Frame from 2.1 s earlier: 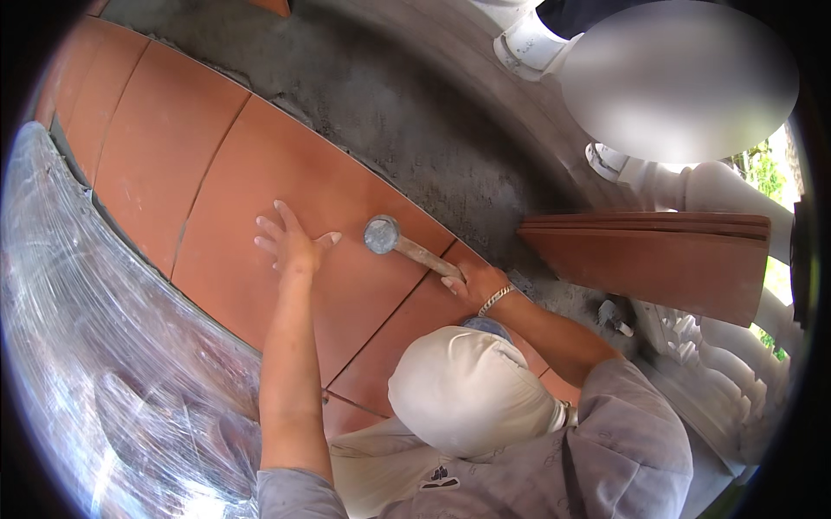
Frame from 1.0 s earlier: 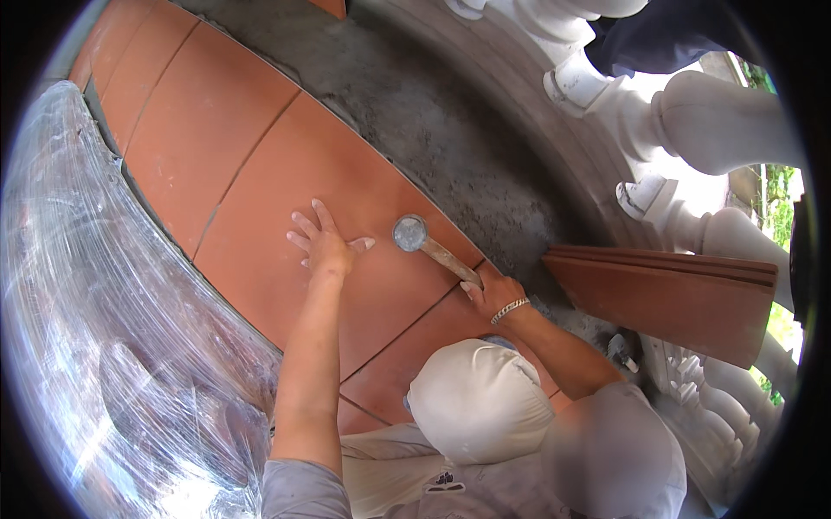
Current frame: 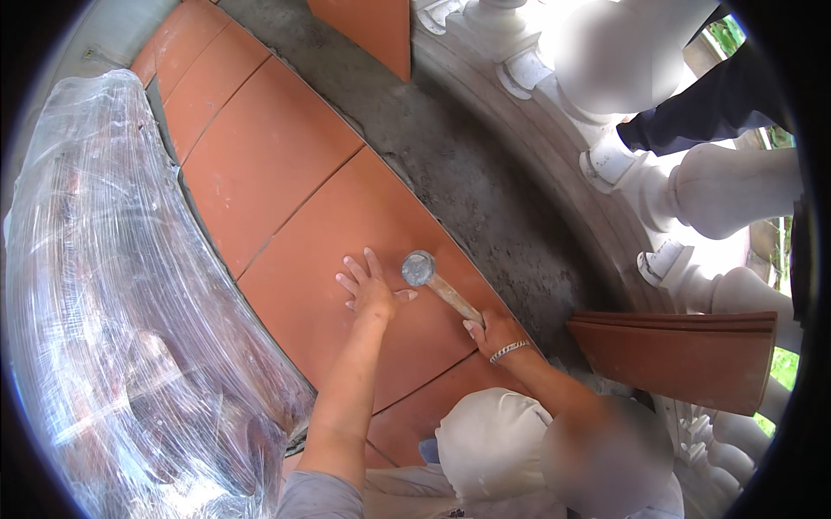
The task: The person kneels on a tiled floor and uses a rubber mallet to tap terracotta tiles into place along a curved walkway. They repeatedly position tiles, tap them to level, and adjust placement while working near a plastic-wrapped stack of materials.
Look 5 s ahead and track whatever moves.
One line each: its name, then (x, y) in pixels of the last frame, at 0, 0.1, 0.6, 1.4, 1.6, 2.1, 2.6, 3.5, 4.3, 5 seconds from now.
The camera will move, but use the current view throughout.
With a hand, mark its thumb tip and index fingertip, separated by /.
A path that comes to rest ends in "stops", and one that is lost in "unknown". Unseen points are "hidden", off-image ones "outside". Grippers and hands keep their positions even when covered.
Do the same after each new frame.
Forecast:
rubber mallet with wooden handle: (436, 283) (437, 288) (454, 307) (483, 310) (487, 297) (399, 303) (398, 315) (386, 293) (363, 289) (371, 406)
left hand: (413, 298)/(367, 252) (413, 299)/(365, 252) (407, 298)/(365, 250) (413, 290)/(369, 257) (428, 314)/(383, 299) (452, 354)/(411, 340) unknown
right hand: (468, 325)/(482, 322) (466, 325)/(481, 322) (482, 349)/(495, 344) (501, 347)/(519, 348) (503, 337)/(519, 336) (435, 321)/(453, 310) (428, 328)/(443, 311) (421, 313)/(443, 300) (394, 310)/(423, 298) (411, 464)/(436, 444)

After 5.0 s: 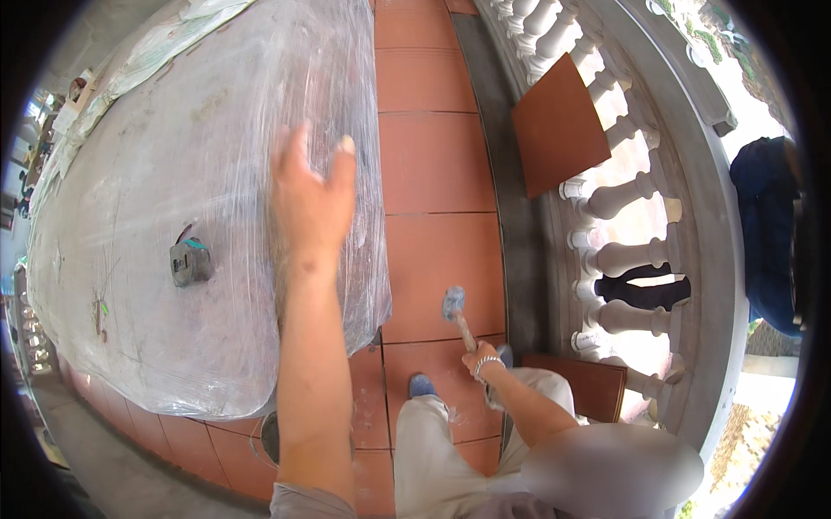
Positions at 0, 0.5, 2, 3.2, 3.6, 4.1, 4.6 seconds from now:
rubber mallet with wooden handle: (460, 319) (457, 224) (420, 145) (425, 172) (443, 146) (424, 160) (412, 160)
left hand: (346, 147)/(299, 127) (277, 131)/(248, 98) (259, 150)/(228, 118) unknown
right hand: (464, 355)/(473, 353) (464, 258)/(470, 238) (422, 165)/(431, 164) (448, 188)/(458, 190) (465, 170)/(472, 166) (442, 168)/(450, 163) (439, 174)/(449, 170)

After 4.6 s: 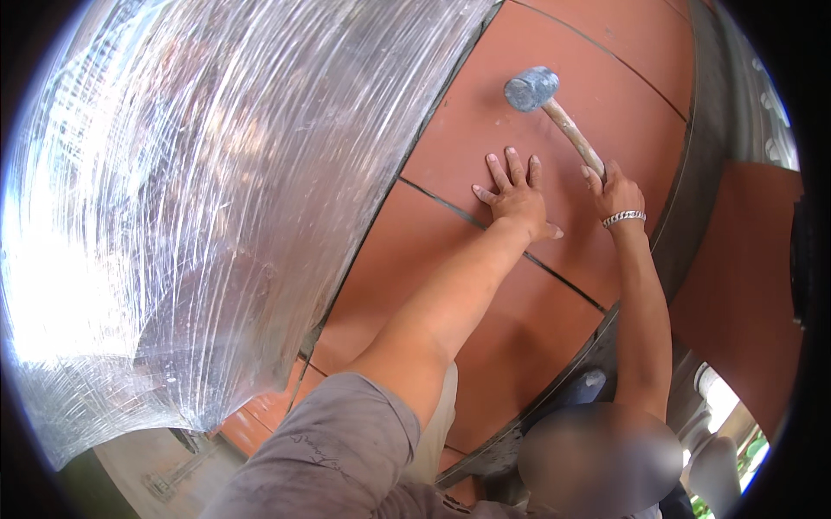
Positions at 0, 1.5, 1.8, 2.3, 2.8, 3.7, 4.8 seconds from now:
rubber mallet with wooden handle: (554, 112) (575, 142) (571, 134) (564, 139) (559, 142) (504, 375) (503, 363)
right hand: (586, 173)/(605, 180) (589, 212)/(601, 223) (577, 192)/(585, 203) (573, 198)/(583, 212) (570, 201)/(580, 214) (555, 400)/(569, 395) (548, 394)/(554, 391)

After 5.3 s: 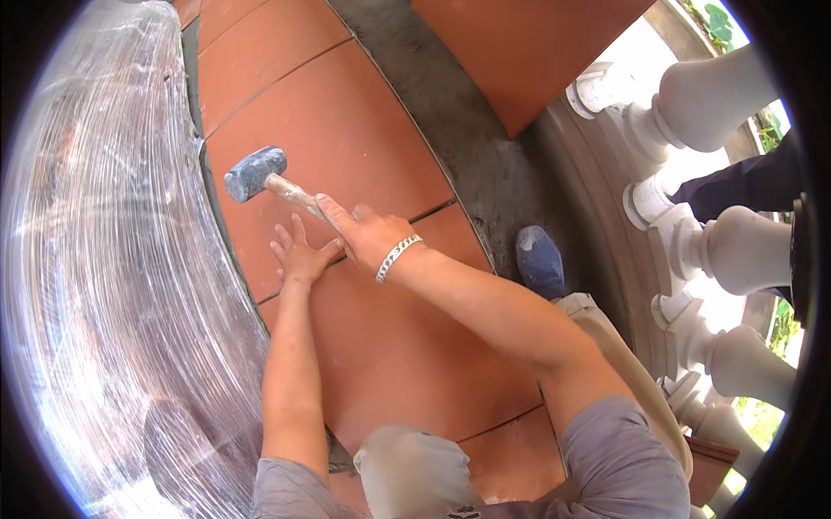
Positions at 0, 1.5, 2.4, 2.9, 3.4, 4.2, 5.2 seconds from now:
rubber mallet with wooden handle: (279, 186) (335, 115) (328, 152) (364, 212) (354, 284) (391, 325) (376, 326)
right hand: (353, 243)/(340, 210) (363, 157)/(349, 125) (360, 207)/(350, 171) (403, 269)/(398, 228) (407, 356)/(408, 315) (445, 360)/(423, 331) (414, 351)/(409, 321)

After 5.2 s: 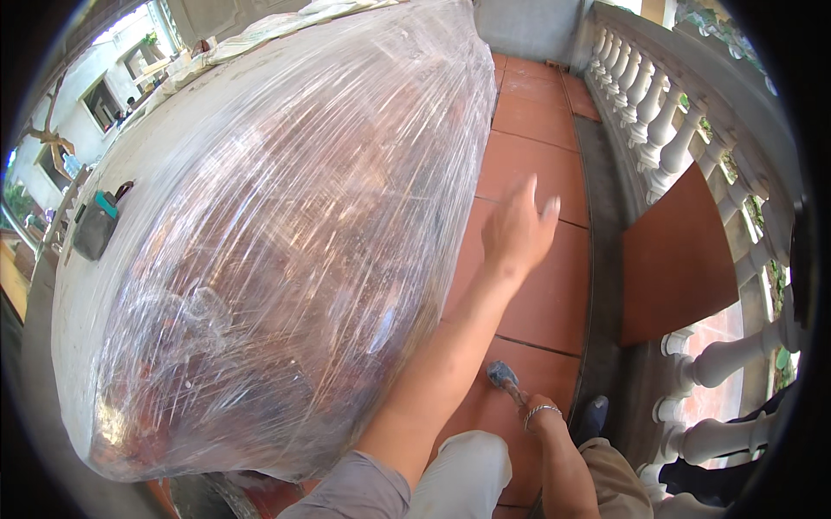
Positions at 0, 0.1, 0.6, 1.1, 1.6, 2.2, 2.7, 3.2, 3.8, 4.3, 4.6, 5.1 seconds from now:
rubber mallet with wooden handle: (509, 385) (509, 384) (505, 389) (531, 384) (622, 247) (670, 113) (643, 70) (619, 63) (566, 32) (541, 18) (537, 20) (553, 39)
left hand: (551, 205)/(523, 180) (530, 106)/(494, 80) (361, 55)/(328, 33) (333, 71)/(326, 47) (335, 91)/(326, 66) (325, 99)/(305, 82) (427, 30)/(398, 24) (445, 40)/(419, 21) (450, 30)/(421, 21) (556, 27)/(558, 34) (579, 8)/(579, 13) (589, 38)/(591, 44)
right hand: (521, 411)/(525, 396) (522, 407)/(523, 396) (511, 414)/(509, 404) (539, 403)/(538, 389) (635, 270)/(638, 275) (685, 120)/(688, 129) (653, 79)/(653, 85) (629, 62)/(633, 69) (583, 26)/(586, 27) (556, 5)/(552, 10) (546, 4)/(543, 11) (557, 21)/(553, 24)

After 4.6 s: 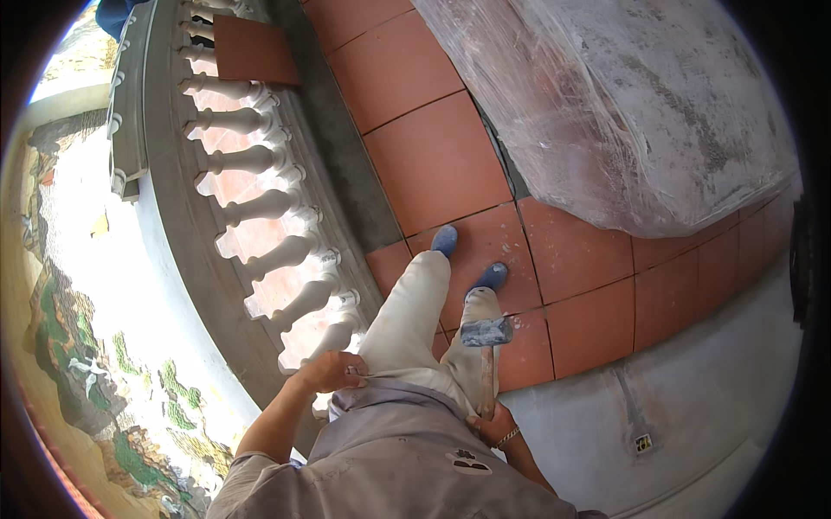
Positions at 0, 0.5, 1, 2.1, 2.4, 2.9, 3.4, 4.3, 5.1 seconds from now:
rubber mallet with wooden handle: (487, 354) (440, 307) (428, 118) (466, 192) (463, 198) (472, 211) (428, 88) (401, 67) (417, 65)
left hand: (361, 386)/(363, 374) (351, 310)/(351, 307) (403, 187)/(395, 162) (404, 199)/(399, 167) (402, 200)/(398, 168) (404, 202)/(398, 171) (382, 101)/(369, 76) (380, 106)/(370, 78) (378, 107)/(370, 80)
right hand: (468, 419)/(479, 405) (435, 363)/(447, 361) (440, 150)/(446, 153) (459, 225)/(472, 228) (458, 229)/(471, 231) (473, 239)/(484, 237) (441, 121)/(445, 102) (410, 76)/(414, 62) (422, 79)/(430, 66)

